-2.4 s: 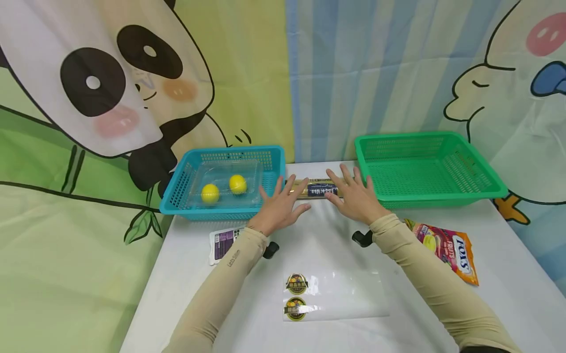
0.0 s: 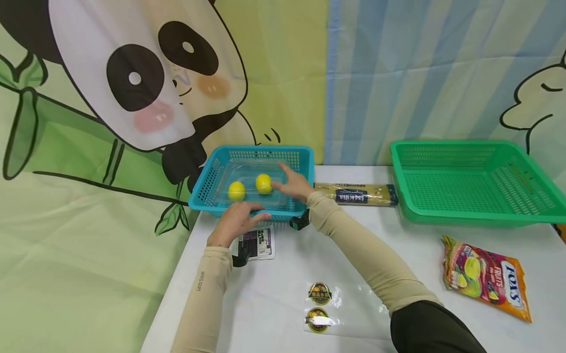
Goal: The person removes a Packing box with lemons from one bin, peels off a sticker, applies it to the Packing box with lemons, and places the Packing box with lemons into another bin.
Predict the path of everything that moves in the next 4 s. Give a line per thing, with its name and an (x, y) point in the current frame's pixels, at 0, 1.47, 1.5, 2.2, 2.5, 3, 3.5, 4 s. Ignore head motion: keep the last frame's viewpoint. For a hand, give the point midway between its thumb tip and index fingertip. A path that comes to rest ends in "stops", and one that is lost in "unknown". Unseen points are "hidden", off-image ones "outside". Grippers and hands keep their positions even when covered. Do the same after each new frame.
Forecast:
clear plastic box with lemons: (251, 182) (251, 182) (251, 182) (253, 170) (252, 162) (266, 149) (298, 143) (327, 149)
right hand: (272, 173) (277, 179) (277, 179) (280, 168) (283, 160) (302, 148) (339, 144) (369, 147)

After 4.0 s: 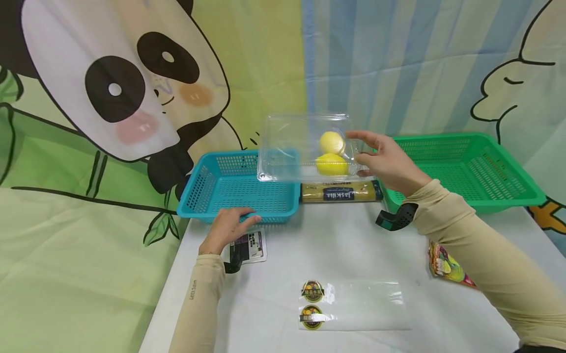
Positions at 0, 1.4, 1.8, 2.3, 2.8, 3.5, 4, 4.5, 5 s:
clear plastic box with lemons: (309, 148) (347, 217) (347, 227) stops
left hand: (254, 215) (254, 214) (255, 214) (255, 214) (257, 212) (298, 265) (309, 275) (313, 280) (309, 280)
right hand: (349, 144) (390, 217) (387, 225) (388, 227) (396, 223) (351, 265) (344, 289) stops

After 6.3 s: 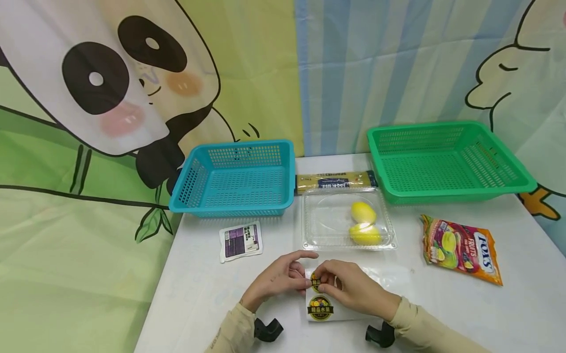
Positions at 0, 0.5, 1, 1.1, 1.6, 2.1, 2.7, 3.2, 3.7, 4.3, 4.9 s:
round black and gold sticker: (318, 281) (320, 278) (321, 275) (321, 275) (329, 278) (330, 273) (324, 240) (331, 240) (328, 239) (328, 238) (331, 235)
glossy white sticker backing sheet: (351, 294) (351, 313) (351, 312) (351, 312) (346, 298) (352, 294) stops
left hand: (313, 271) (317, 272) (315, 274) (315, 273) (308, 275) (301, 273) (321, 254) (323, 249) (319, 244) (320, 242) (323, 238)
right hand: (315, 286) (311, 288) (319, 284) (320, 285) (333, 278) (336, 270) (326, 251) (324, 251) (337, 239) (338, 241) (343, 239)

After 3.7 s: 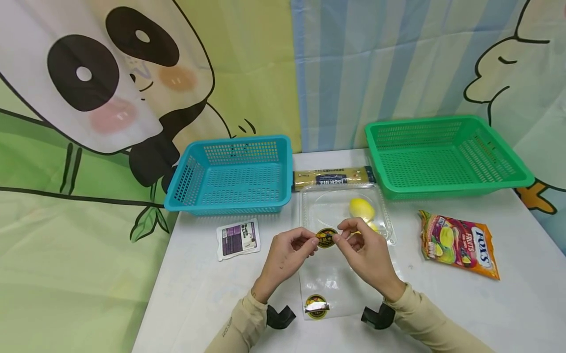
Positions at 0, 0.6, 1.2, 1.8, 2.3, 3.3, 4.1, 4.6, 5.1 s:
round black and gold sticker: (326, 237) (327, 236) (330, 233) (337, 216) (342, 213) (343, 208) stops
left hand: (318, 243) (318, 240) (321, 236) (327, 219) (332, 217) (332, 211) (331, 212) (329, 209) (332, 205)
right hand: (336, 237) (336, 239) (341, 237) (349, 219) (354, 215) (356, 214) (356, 214) (356, 211) (357, 204)

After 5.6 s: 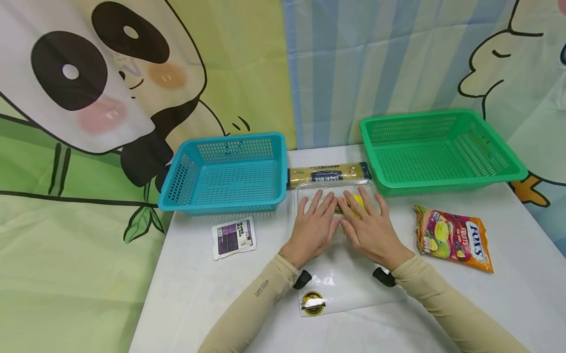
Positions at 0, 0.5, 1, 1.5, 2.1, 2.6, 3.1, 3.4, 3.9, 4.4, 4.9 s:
clear plastic box with lemons: (340, 213) (340, 213) (340, 213) (340, 213) (340, 213) (340, 213) (342, 214) (342, 215) (344, 211) (343, 217) (346, 200)
round black and gold sticker: (340, 206) (339, 206) (339, 206) (339, 206) (339, 206) (339, 206) (339, 206) (339, 207) (340, 204) (338, 210) (342, 193)
left hand: (336, 208) (332, 209) (329, 209) (319, 202) (308, 204) (308, 209) (308, 213) (307, 214) (305, 215) (301, 220) (302, 204)
right hand: (340, 211) (345, 211) (349, 210) (355, 204) (406, 185) (432, 181) (438, 184) stops

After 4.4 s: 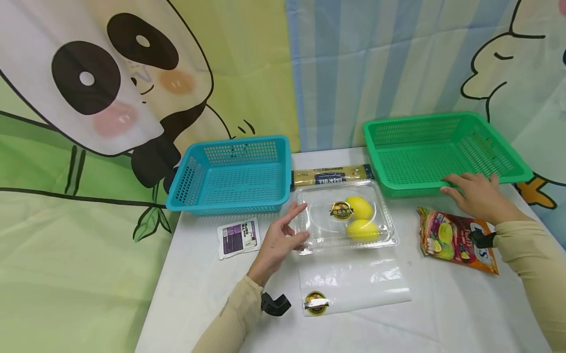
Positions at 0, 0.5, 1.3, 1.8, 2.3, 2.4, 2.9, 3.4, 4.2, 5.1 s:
clear plastic box with lemons: (346, 217) (349, 200) (384, 145) (412, 136) (430, 134) (431, 135) (435, 140) (436, 144) (437, 150) (437, 151)
round black and gold sticker: (341, 210) (345, 193) (382, 135) (409, 129) (428, 126) (430, 128) (435, 132) (435, 137) (433, 144) (434, 142)
left hand: (305, 220) (305, 204) (343, 146) (374, 138) (394, 137) (397, 138) (404, 142) (408, 144) (404, 152) (408, 143)

